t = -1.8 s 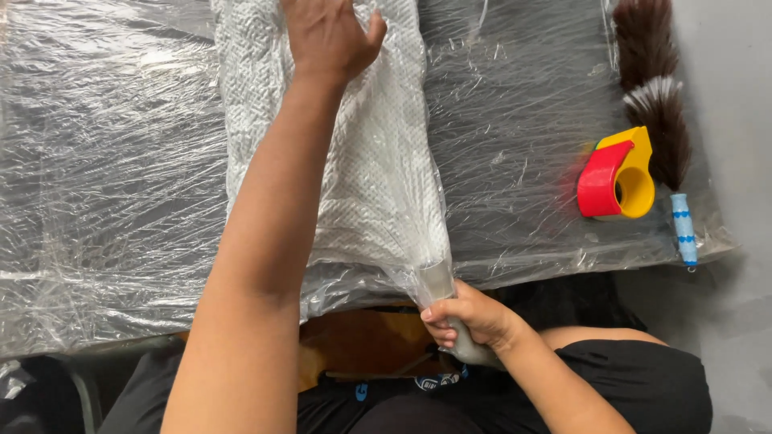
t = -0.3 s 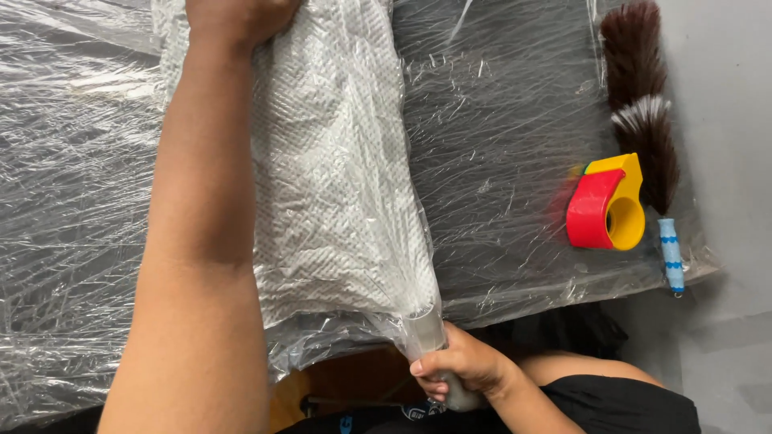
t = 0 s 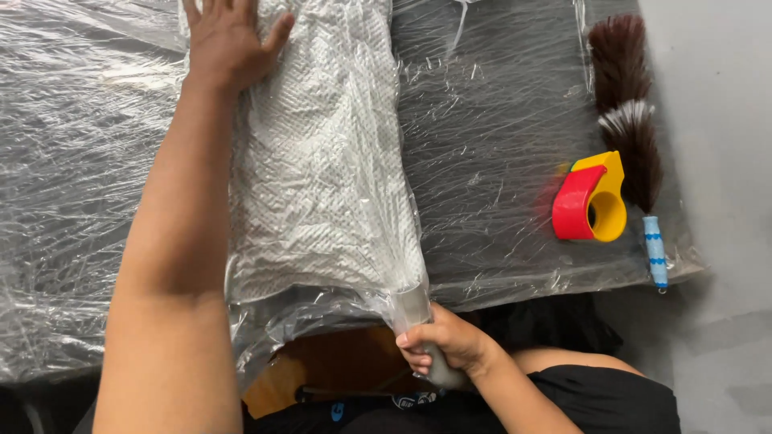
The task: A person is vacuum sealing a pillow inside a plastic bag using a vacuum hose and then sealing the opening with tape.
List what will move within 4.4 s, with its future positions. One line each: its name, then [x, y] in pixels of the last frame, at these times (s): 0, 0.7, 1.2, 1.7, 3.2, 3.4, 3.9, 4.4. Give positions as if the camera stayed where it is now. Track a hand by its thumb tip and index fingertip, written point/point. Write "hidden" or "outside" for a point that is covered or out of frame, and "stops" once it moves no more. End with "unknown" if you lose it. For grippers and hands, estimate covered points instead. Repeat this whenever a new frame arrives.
white pillow in clear plastic bag: [302, 127] [296, 142] [286, 149] [291, 163] [285, 146] stops
grey vacuum hose: [420, 332] [427, 347] [417, 337] stops
right hand: [405, 343]/[400, 335] [410, 349]/[418, 353] [401, 342]/[415, 344] [406, 344]/[423, 347] [405, 341]/[422, 343] stops

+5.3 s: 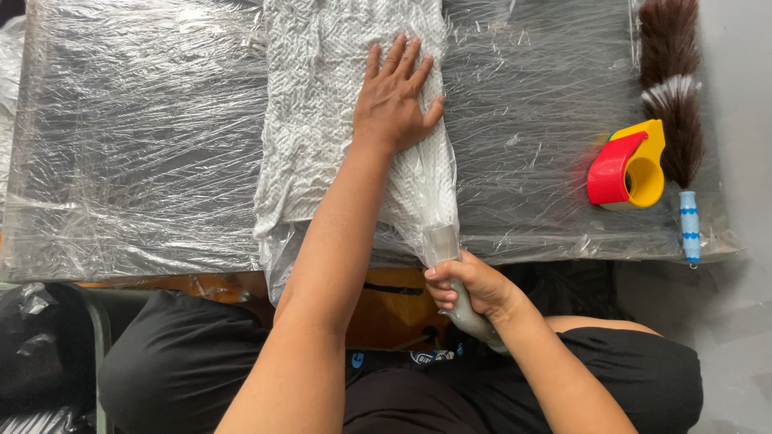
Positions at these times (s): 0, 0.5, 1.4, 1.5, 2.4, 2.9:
white pillow in clear plastic bag: [353, 88] [353, 87] [353, 89] [353, 89] [360, 90] [365, 78]
left hand: [439, 97]/[426, 55] [439, 97]/[425, 56] [438, 97]/[426, 57] [438, 97]/[426, 57] [444, 101]/[433, 49] [355, 41]/[317, 4]

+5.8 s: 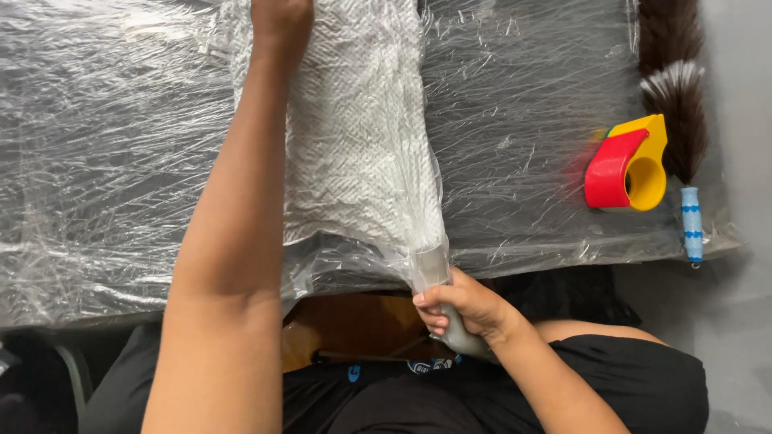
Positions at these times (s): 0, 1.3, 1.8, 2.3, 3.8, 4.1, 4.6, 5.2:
white pillow in clear plastic bag: [332, 87] [324, 109] [325, 108] [327, 106] [320, 101] stops
left hand: [352, 0]/outside [422, 153]/[382, 99] [400, 144]/[377, 102] [399, 144]/[383, 105] [395, 143]/[380, 107] [395, 150]/[396, 128] unknown

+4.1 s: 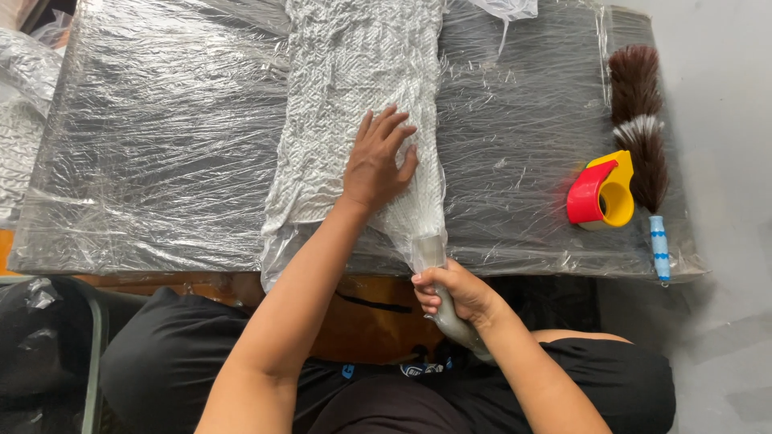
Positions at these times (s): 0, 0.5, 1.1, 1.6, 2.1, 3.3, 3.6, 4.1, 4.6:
right hand: [416, 282]/[422, 283] [415, 283]/[425, 284] [418, 280]/[427, 281] [416, 274]/[426, 275] [415, 272]/[427, 276] [413, 262]/[429, 284] [424, 246]/[422, 283] [440, 234]/[406, 252] [413, 248]/[426, 265]

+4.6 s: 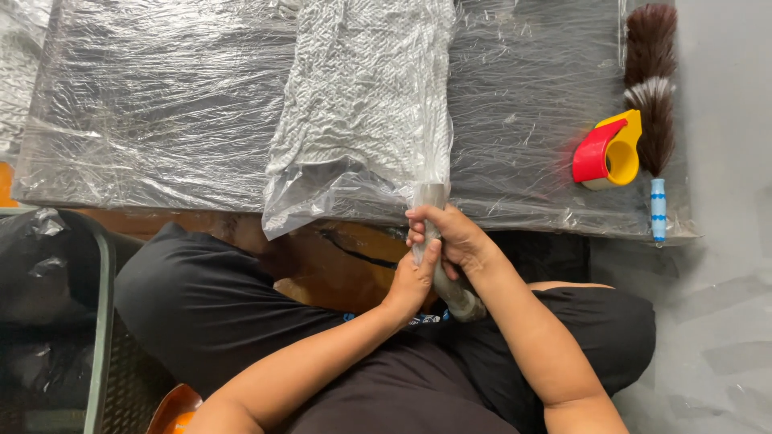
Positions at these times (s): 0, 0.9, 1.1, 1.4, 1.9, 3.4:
white pillow in clear plastic bag: [368, 55] [366, 65] [363, 64] [366, 61] [377, 66] [385, 59]
grey vacuum hose: [432, 231] [431, 241] [431, 242] [439, 239] [424, 265] [422, 218]
left hand: [443, 242]/[446, 267] [446, 248]/[458, 276] [450, 252]/[460, 276] [461, 277]/[453, 284] [445, 283]/[440, 282] [396, 196]/[419, 195]
right hand: [412, 206]/[423, 223] [406, 193]/[417, 202] [407, 193]/[414, 200] [416, 177]/[424, 186] [438, 166]/[458, 179] [464, 185]/[471, 194]

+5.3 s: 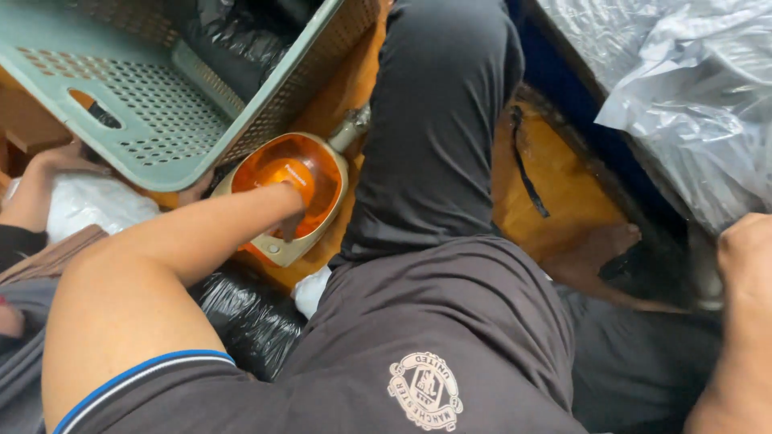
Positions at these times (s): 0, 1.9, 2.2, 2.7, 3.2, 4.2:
white pillow in clear plastic bag: [712, 60] outside outside outside outside outside
left hand: [299, 220]/[285, 224] [479, 321]/[448, 295] outside/[770, 56] outside/[771, 46] outside outside
right hand: [750, 227]/[753, 234] [716, 278]/[714, 283] [719, 275]/[716, 275] [720, 277]/[706, 274] [740, 249]/[729, 249] [648, 221]/[621, 233]

